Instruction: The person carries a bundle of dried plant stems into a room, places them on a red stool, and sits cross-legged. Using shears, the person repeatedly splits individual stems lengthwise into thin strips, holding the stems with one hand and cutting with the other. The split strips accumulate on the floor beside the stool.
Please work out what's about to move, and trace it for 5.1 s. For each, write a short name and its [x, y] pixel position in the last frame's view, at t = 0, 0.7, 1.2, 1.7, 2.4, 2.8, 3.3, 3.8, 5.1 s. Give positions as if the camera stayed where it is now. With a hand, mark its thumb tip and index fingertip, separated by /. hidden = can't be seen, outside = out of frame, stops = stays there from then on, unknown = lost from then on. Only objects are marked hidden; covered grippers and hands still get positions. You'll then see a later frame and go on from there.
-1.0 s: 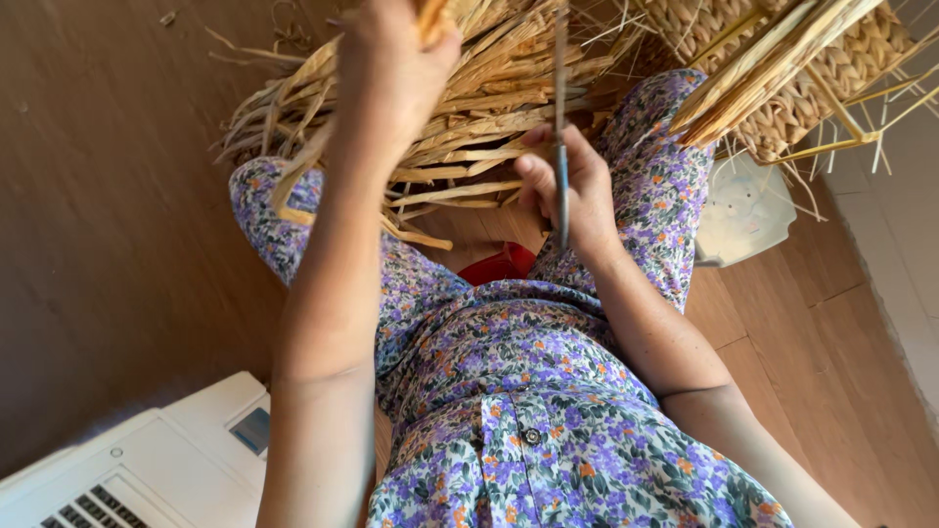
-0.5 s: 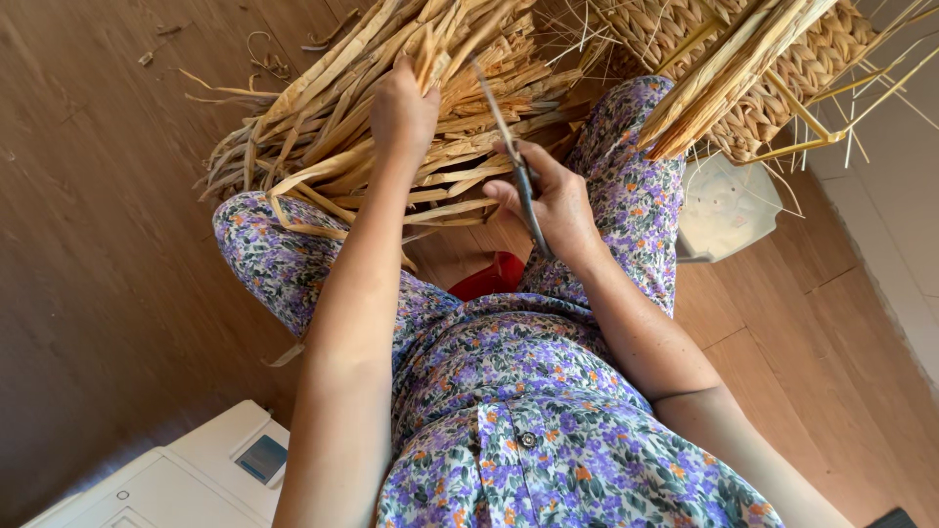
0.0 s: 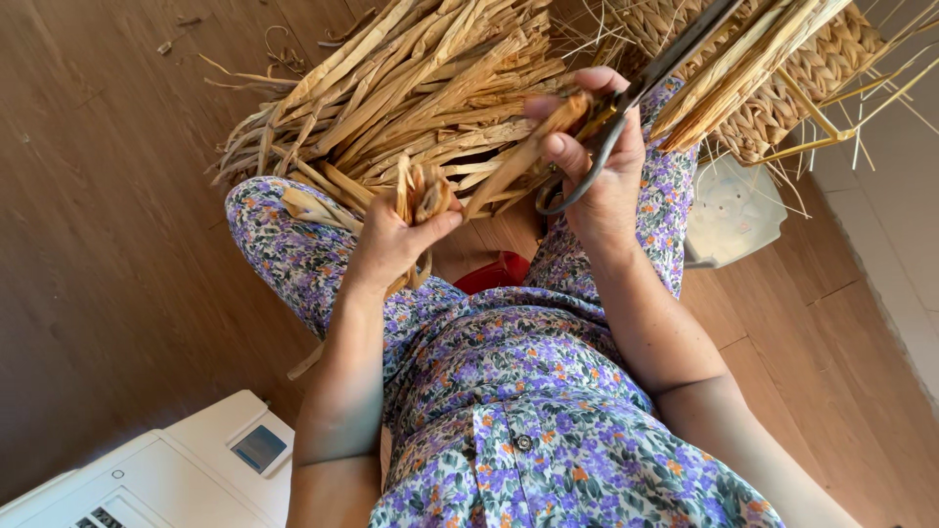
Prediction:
metal shears: [624, 100] [529, 183] [511, 185] [597, 164] [511, 192] [498, 207] [496, 202] [555, 136] [615, 94]
handful of dried stems: [423, 205] [394, 188] [392, 192] [450, 208] [404, 198] [405, 197] [406, 194] [273, 131] [466, 209]
left hand: [458, 210]/[449, 207] [426, 190]/[417, 192] [436, 202]/[406, 188] [489, 219]/[470, 206] [438, 195]/[438, 184] [444, 195]/[441, 179] [448, 188]/[447, 187] [331, 99]/[297, 67] [492, 209]/[470, 202]
right hand: [545, 142]/[583, 85] [506, 253]/[501, 163] [498, 248]/[492, 191] [517, 210]/[543, 151] [474, 255]/[490, 163] [465, 269]/[483, 179] [467, 251]/[488, 205] [514, 176]/[528, 146] [538, 139]/[573, 92]

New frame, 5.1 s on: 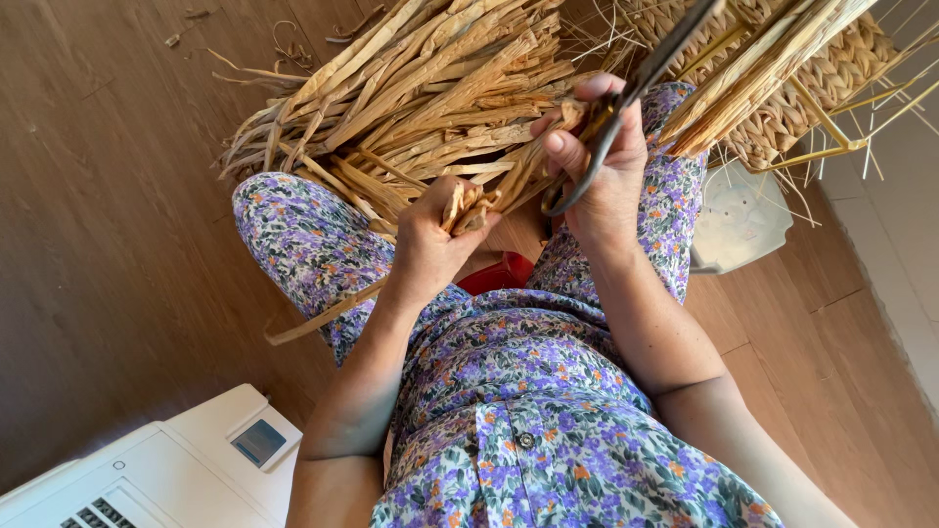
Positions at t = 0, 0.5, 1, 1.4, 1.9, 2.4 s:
metal shears: [627, 95] [559, 156] [539, 199] [538, 200] [519, 182] [505, 189]
handful of dried stems: [472, 208] [409, 184] [381, 199] [388, 196] [390, 173] [420, 182]
left hand: [499, 208]/[477, 200] [454, 183]/[448, 173] [421, 202]/[417, 185] [429, 201]/[424, 190] [432, 174]/[428, 161] [464, 180]/[454, 155]
right hand: [547, 139]/[584, 93] [513, 226]/[533, 138] [525, 276]/[507, 190] [527, 266]/[514, 205] [487, 251]/[509, 163] [463, 250]/[505, 163]

